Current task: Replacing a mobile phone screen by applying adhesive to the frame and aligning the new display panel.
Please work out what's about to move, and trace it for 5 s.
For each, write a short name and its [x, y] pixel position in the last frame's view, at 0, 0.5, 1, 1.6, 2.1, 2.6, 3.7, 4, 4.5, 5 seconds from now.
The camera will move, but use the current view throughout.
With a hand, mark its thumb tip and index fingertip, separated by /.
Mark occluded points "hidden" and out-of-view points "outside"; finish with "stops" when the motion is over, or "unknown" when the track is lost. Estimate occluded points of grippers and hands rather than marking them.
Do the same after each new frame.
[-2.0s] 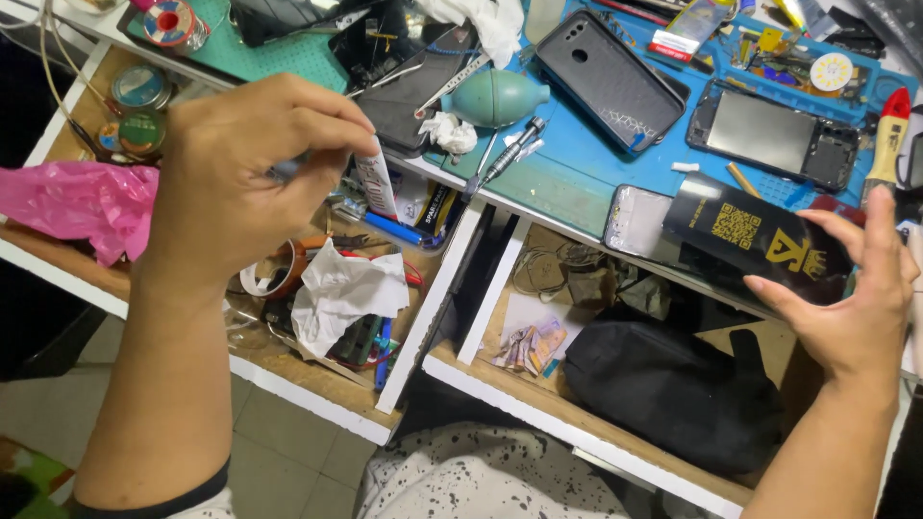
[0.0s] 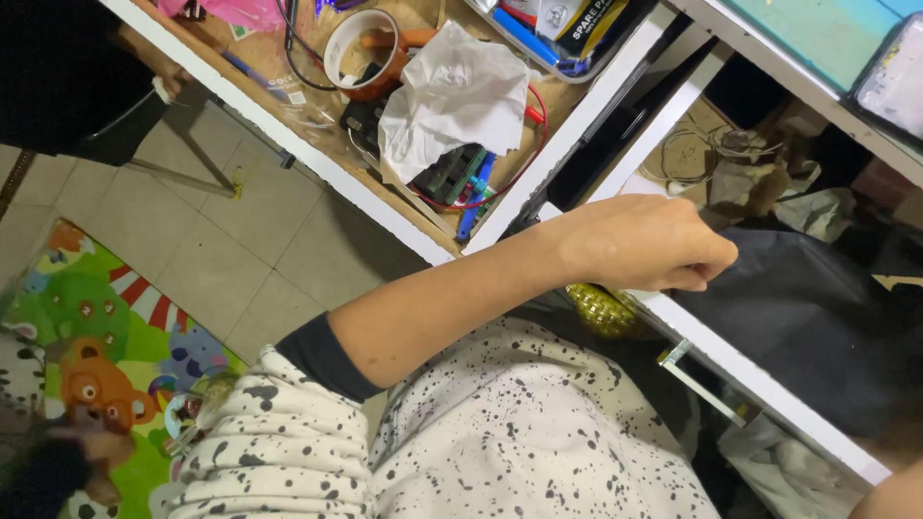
left hand: [696, 283]/[685, 279] [696, 273]/[698, 276] outside outside outside outside outside outside outside outside

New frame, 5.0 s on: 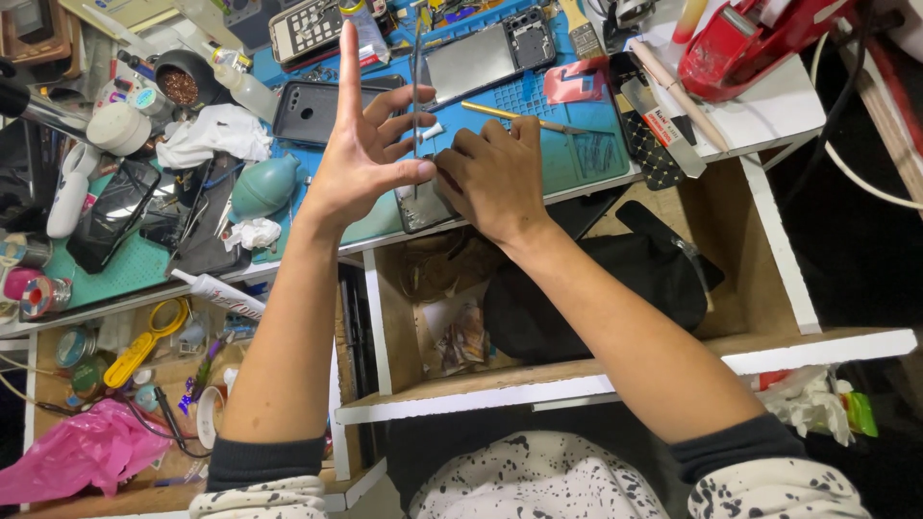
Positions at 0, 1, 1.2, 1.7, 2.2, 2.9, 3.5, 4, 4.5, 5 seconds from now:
black phone display panel with gold logo and QR code: [415, 101] [458, 91] [469, 96] [488, 95] [496, 108] [492, 111] [494, 124] [500, 123] stops
left hand: [434, 167]/[346, 34] [464, 164]/[382, 15] [471, 161]/[394, 6] [481, 162]/outside [488, 161]/outside [355, 222]/[347, 218] [434, 349]/[427, 348] [432, 348]/[416, 351] [433, 336]/[438, 334] [433, 340]/[437, 336]
right hand: [435, 161]/[448, 170] [542, 84]/[582, 34] [506, 134]/outside [500, 141]/[543, 15] [495, 144]/[501, 59] [507, 138]/[506, 64] [509, 154]/[508, 70] [516, 153]/[510, 69] [534, 148]/[524, 72] [532, 146]/[513, 79]

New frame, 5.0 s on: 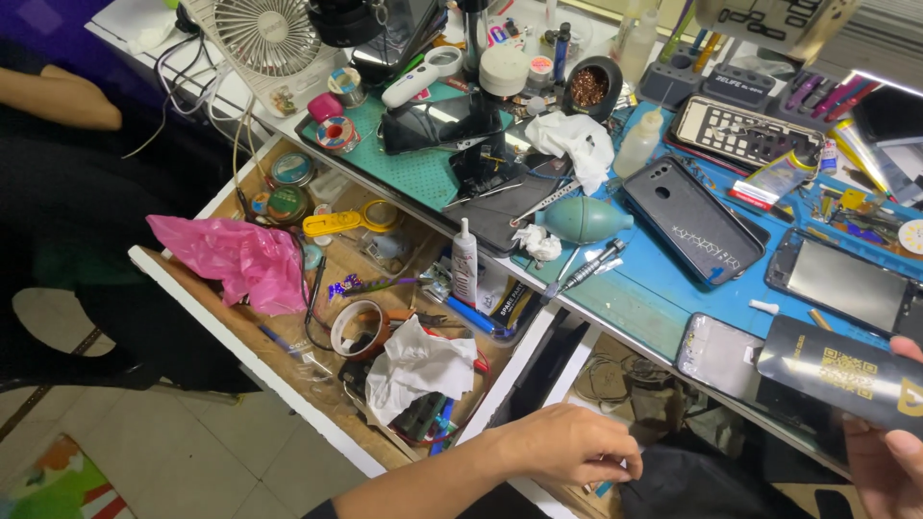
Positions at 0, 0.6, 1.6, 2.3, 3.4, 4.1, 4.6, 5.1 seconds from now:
black phone display panel with gold logo and QR code: [851, 375] [853, 376] [869, 383] [861, 378] [855, 375] [854, 373] [888, 393] [891, 392]
left hand: [623, 475]/[629, 475] [621, 483]/[620, 476] [629, 472]/[616, 472] [619, 479]/[629, 481] [624, 498]/[611, 485] [617, 474]/[635, 475] [626, 483]/[616, 476] [638, 474]/[590, 469]
right hand: [892, 430]/[903, 348] [891, 429]/[904, 346] [891, 437]/outside [896, 433]/outside [890, 428]/[909, 350] [887, 425]/[902, 344] [897, 436]/outside [904, 438]/outside

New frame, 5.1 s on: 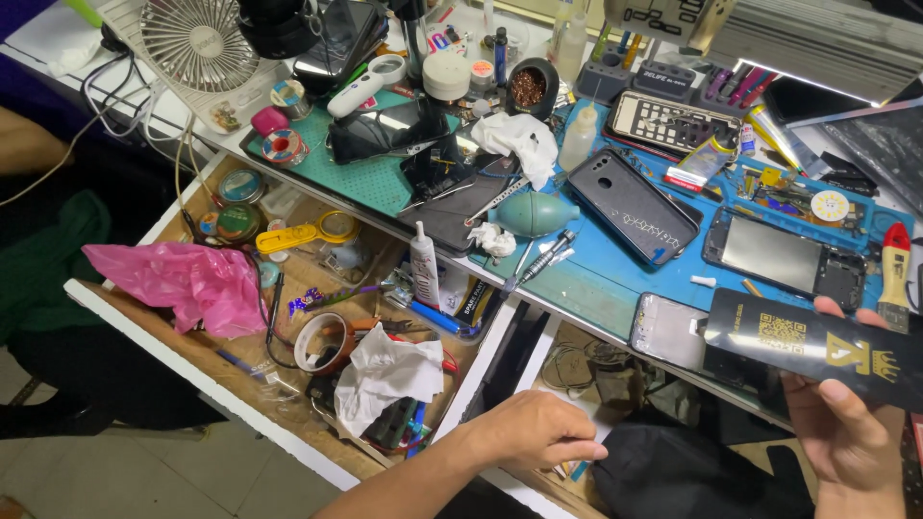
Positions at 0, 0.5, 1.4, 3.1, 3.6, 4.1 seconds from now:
left hand: [600, 450]/[557, 451] [591, 450]/[595, 445] [591, 453]/[566, 451] unknown

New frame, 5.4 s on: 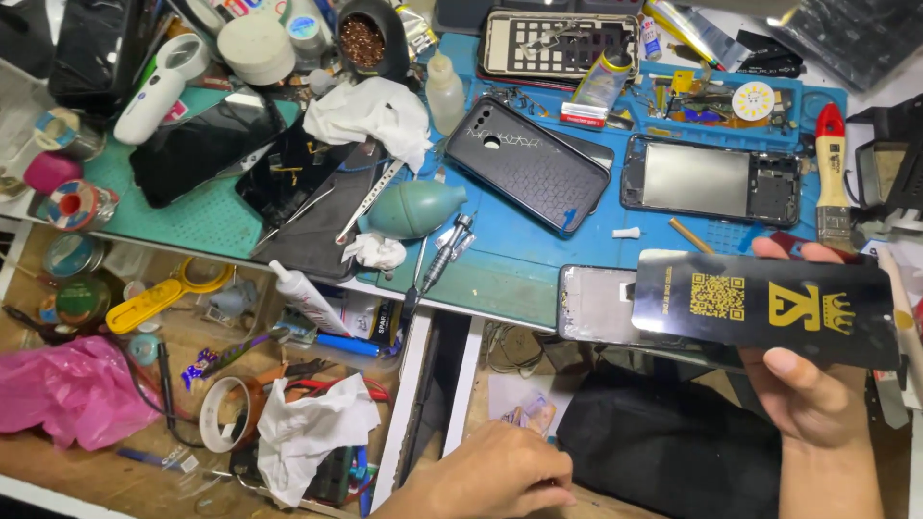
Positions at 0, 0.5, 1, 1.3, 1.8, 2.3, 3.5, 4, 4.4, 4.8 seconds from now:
black phone display panel with gold logo and QR code: [761, 304] [764, 317] [759, 306] [729, 301] [746, 294] [750, 301] [766, 302] stops
left hand: [568, 497]/[548, 490] [529, 486]/[520, 497] [537, 495]/[542, 503] [537, 493]/[536, 495] [503, 406]/[512, 397] [556, 328]/[553, 323] [566, 334]/[567, 312] [528, 316]/[565, 316] [560, 338]/[565, 330] [561, 337]/[566, 324]
right hand: [774, 355]/[806, 254] [778, 367]/[816, 261] [783, 361]/[815, 257] [764, 348]/[771, 261] [760, 337]/[798, 250] [754, 344]/[790, 253] [771, 351]/[810, 255] [774, 354]/[817, 257] stops

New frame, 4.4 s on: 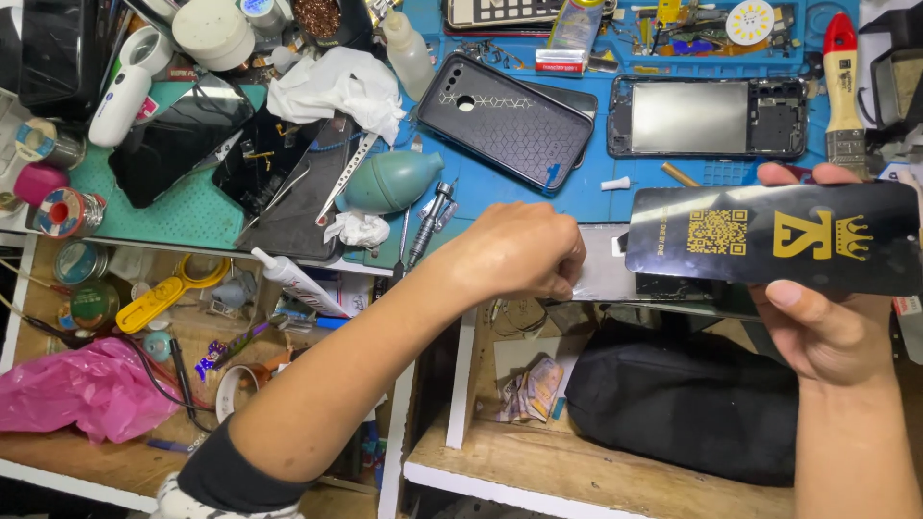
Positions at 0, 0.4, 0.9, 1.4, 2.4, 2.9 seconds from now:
left hand: [556, 295]/[561, 286] [557, 293]/[562, 281] [558, 277]/[568, 278] [524, 252]/[515, 254] [465, 310]/[485, 284] [470, 338]/[472, 265]

